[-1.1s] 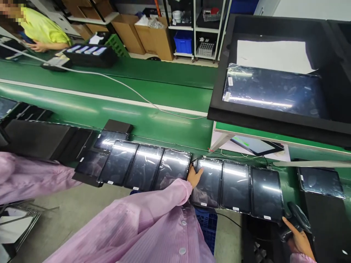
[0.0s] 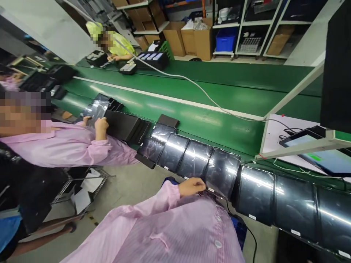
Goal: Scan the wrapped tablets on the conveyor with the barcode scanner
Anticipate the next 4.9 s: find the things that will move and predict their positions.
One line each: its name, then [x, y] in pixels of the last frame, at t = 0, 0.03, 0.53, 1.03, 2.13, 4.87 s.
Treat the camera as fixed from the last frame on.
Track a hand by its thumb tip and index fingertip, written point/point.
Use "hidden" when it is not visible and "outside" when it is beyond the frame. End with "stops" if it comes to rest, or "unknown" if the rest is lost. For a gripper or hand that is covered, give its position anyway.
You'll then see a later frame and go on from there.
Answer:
handheld barcode scanner: hidden hidden [212, 212] [209, 209] [184, 194] [166, 187]
left hand: [208, 190]/[206, 191] [204, 190]/[202, 190] [173, 159]/[176, 156] [164, 153]/[166, 149] [165, 154]/[167, 150] [146, 161]/[151, 161]

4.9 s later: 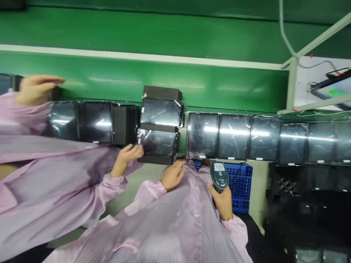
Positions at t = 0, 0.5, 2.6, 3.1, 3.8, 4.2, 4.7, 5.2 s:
handheld barcode scanner: [219, 176] [294, 161] hidden outside [264, 171] [264, 171] [233, 170] [234, 171]
black tray of three wrapped tablets: [234, 137] [234, 139] hidden [330, 147] stops
left hand: [173, 159]/[176, 156] [192, 140]/[189, 134] unknown
right hand: [209, 183]/[212, 181] [281, 163]/[281, 162] unknown

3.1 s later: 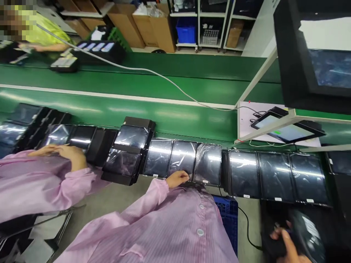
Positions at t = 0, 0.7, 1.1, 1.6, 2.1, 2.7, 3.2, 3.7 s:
handheld barcode scanner: [304, 234] [208, 198] [208, 197] [177, 193] [176, 193] [172, 186] [156, 188] [152, 189]
left hand: [190, 178]/[188, 180] [152, 165]/[151, 157] [152, 164]/[149, 156] [150, 165]/[151, 160] [149, 167]/[151, 163] [147, 168]/[150, 164] [146, 169]/[150, 165] [144, 170]/[150, 165]
right hand: [279, 231]/[281, 230] [200, 202]/[203, 205] [199, 202]/[203, 205] [169, 200]/[174, 197] [167, 199]/[172, 198] [161, 194]/[169, 193] [145, 196]/[153, 194] [142, 195]/[149, 194]

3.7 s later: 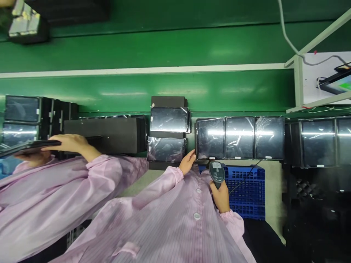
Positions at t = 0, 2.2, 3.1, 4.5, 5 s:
handheld barcode scanner: [217, 173] outside outside hidden [274, 170]
black tray of three wrapped tablets: [240, 137] [278, 156] outside outside outside
right hand: [211, 180]/[213, 178] outside/[338, 172] outside unknown

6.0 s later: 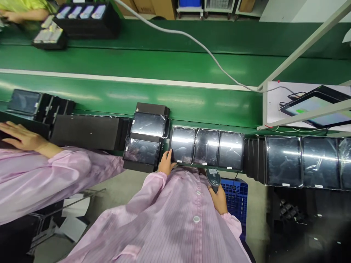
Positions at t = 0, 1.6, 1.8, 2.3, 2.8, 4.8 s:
handheld barcode scanner: [213, 178] [181, 175] [184, 175] [239, 165] [241, 157] hidden
black tray of three wrapped tablets: [207, 148] [207, 148] [207, 148] [209, 149] [206, 149] [337, 167]
left hand: [175, 163]/[172, 150] [161, 175]/[165, 173] [164, 169]/[168, 165] unknown
right hand: [210, 185]/[210, 182] [176, 182]/[180, 176] [177, 182]/[182, 178] [230, 168]/[233, 167] [237, 162]/[236, 157] unknown

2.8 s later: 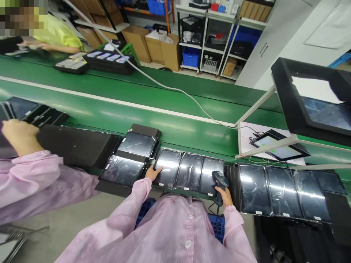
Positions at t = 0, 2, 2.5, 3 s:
handheld barcode scanner: [220, 182] hidden hidden [246, 220]
black tray of three wrapped tablets: [189, 172] [291, 193] stops
left hand: [162, 167]/[159, 166] [250, 186]/[241, 175] [236, 183]/[228, 177] [180, 195]/[183, 192]

